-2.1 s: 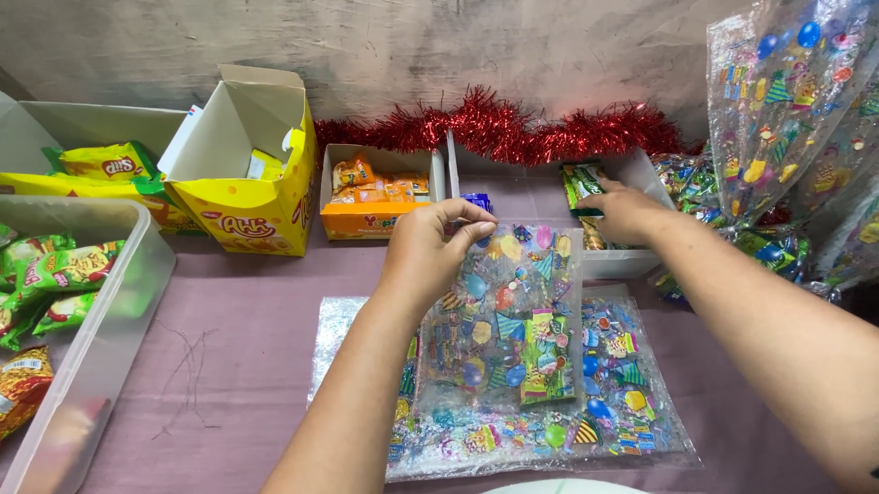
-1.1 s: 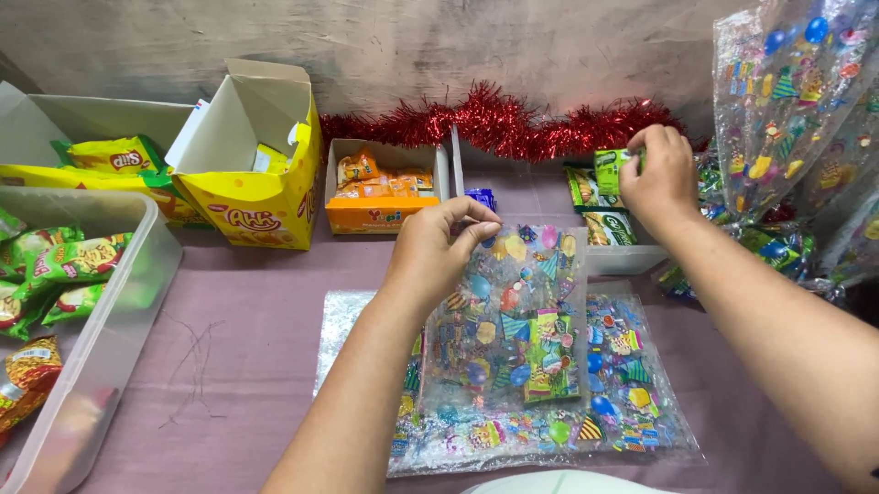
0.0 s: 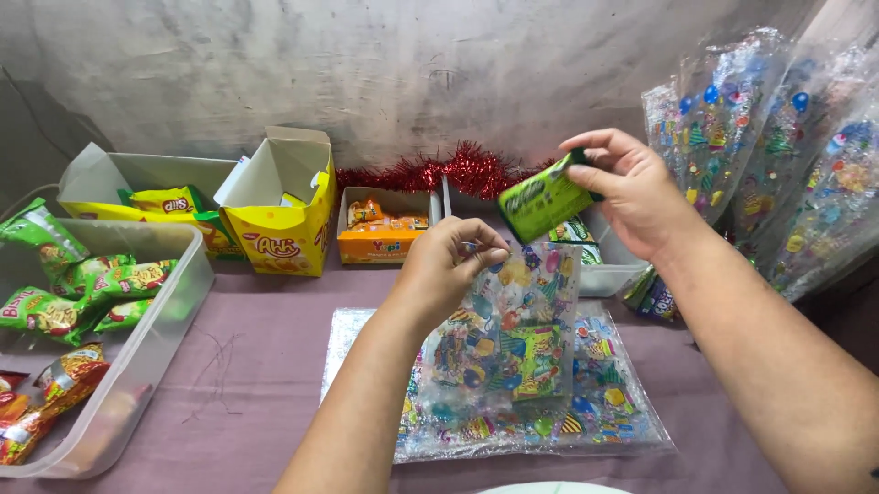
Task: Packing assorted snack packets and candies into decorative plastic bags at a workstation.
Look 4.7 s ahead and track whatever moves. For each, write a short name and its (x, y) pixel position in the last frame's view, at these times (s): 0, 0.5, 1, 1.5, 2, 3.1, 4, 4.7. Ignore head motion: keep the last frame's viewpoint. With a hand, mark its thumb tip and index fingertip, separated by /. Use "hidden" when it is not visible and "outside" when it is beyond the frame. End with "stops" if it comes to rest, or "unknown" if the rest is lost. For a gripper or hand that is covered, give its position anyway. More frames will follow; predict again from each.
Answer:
clear balloon-print plastic bag: (500, 329) (514, 341) (510, 352) (492, 348) (446, 332) (351, 308) stops
flat green Chocolatos packet: (547, 200) (540, 278) (518, 311) (489, 375) (438, 374) (351, 339) stops
left hand: (498, 251)/(506, 249) (498, 260)/(506, 261) (494, 265)/(499, 267) (477, 263)/(482, 268) (418, 257)/(419, 260) (352, 249)/(355, 244) (349, 241)/(351, 238) (352, 242)/(356, 237)
right hand: (562, 174)/(565, 141) (537, 245)/(526, 227) (520, 254)/(507, 262) (500, 256)/(486, 270) (461, 265)/(457, 274) (392, 222)/(396, 219) (410, 252)/(404, 250) (400, 195)/(399, 186)

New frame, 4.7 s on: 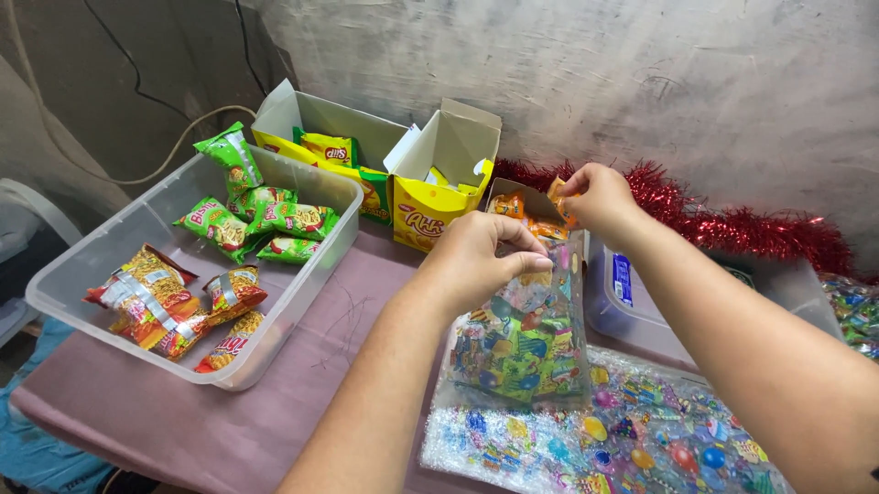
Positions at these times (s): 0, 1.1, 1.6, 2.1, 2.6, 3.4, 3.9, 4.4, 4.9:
clear balloon-print plastic bag: (519, 329) (542, 375) (542, 384) (500, 348) (476, 337) (451, 328) (457, 325) (458, 329) (473, 347)
small orange candy packet: (562, 198) (503, 428) (506, 439) (476, 422) (456, 404) (435, 387) (443, 382) (445, 389) (455, 411)
green Bistik snack packet: (298, 220) (298, 220) (298, 220) (298, 220) (298, 220) (298, 220) (298, 220) (312, 218) (331, 173)
left hand: (545, 262)/(548, 257) (560, 313)/(555, 305) (555, 301)/(539, 311) (367, 246)/(417, 240) (382, 246)/(427, 242) (283, 214)/(278, 212) (300, 206)/(278, 192) (299, 204)/(284, 184) (310, 161)/(307, 152)
right hand: (564, 204)/(565, 193) (560, 294)/(540, 289) (552, 331)/(544, 323) (522, 322)/(523, 314) (458, 296)/(457, 285) (458, 281)/(462, 286) (476, 300)/(476, 301) (476, 305)/(474, 309) (493, 314)/(492, 318)

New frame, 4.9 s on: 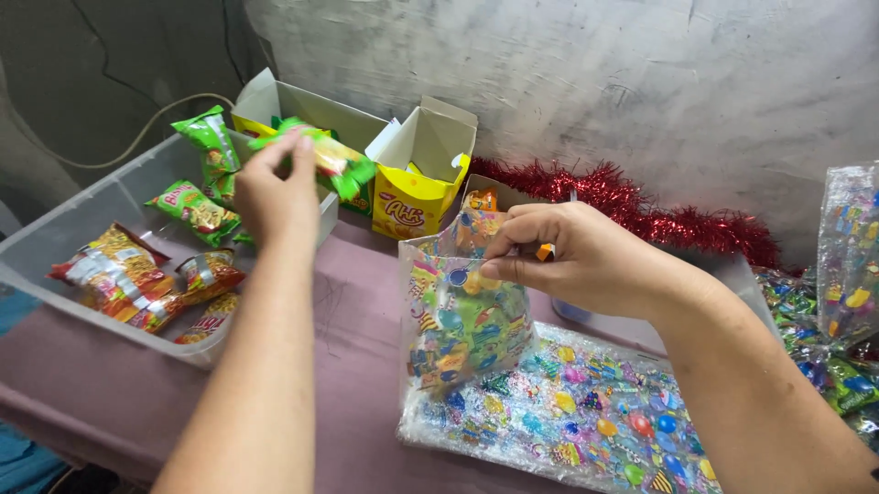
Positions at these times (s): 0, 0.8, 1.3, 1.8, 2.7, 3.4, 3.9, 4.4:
clear balloon-print plastic bag: (464, 309) (498, 332) (503, 320) (503, 333) (514, 340) (507, 321) (497, 319) (492, 319)
green Bistik snack packet: (324, 155) (527, 212) (562, 211) (603, 214) (557, 265) (520, 349) (504, 348) (496, 348)
left hand: (305, 143)/(300, 134) (520, 204)/(496, 164) (544, 198)/(508, 161) (573, 181)/(512, 159) (537, 267)/(522, 230) (509, 257)/(486, 261) (237, 247)/(206, 267) (202, 301)/(175, 299)
right hand: (483, 276)/(480, 283) (513, 294)/(511, 287) (522, 293)/(516, 289) (538, 313)/(512, 301) (541, 317)/(527, 303) (530, 325)/(520, 302) (525, 329)/(515, 314) (520, 321)/(511, 308)

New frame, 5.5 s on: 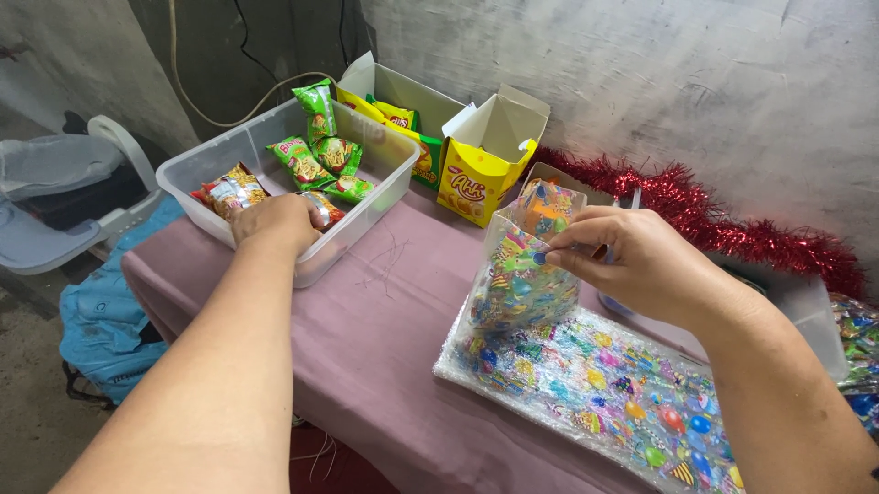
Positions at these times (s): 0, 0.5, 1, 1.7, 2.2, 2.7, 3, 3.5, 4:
orange noodle snack packet: (321, 211) (319, 215) (319, 205) (322, 200) (322, 199) (321, 200) (322, 200) (322, 198) (326, 165)
left hand: (312, 231)/(327, 230) (298, 226)/(297, 226) (294, 219)/(292, 213) (301, 221)/(292, 206) (300, 219)/(296, 206) (302, 220)/(296, 205) (301, 219)/(296, 204) (300, 217)/(297, 204) (299, 159)/(295, 160)

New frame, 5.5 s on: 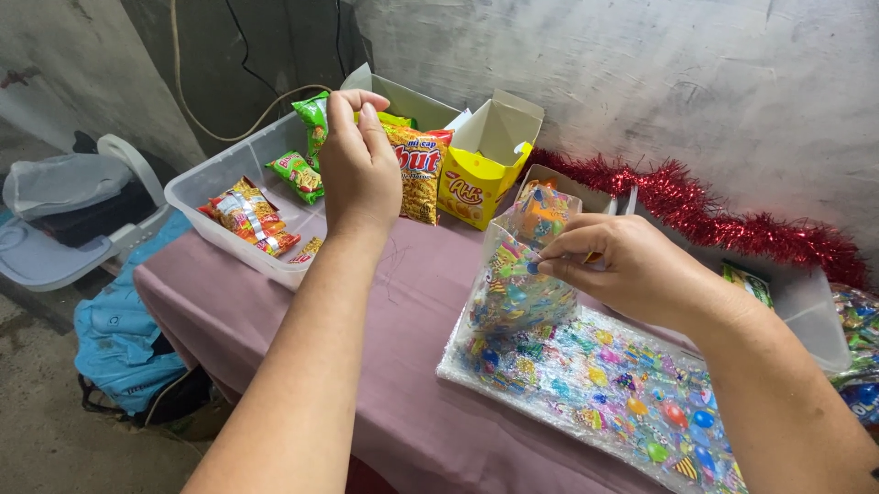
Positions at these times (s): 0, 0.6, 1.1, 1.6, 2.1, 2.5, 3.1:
clear balloon-print plastic bag: (523, 265) (522, 265) (522, 265) (521, 267) (523, 267) (525, 273) (527, 285)
orange noodle snack packet: (416, 173) (422, 169) (432, 169) (443, 166) (465, 163) (507, 185) (541, 166)
left hand: (363, 109)/(379, 109) (368, 103)/(385, 102) (380, 100)/(398, 102) (388, 92)/(408, 93) (412, 85)/(431, 88) (514, 104)/(490, 143) (573, 114)/(513, 136)

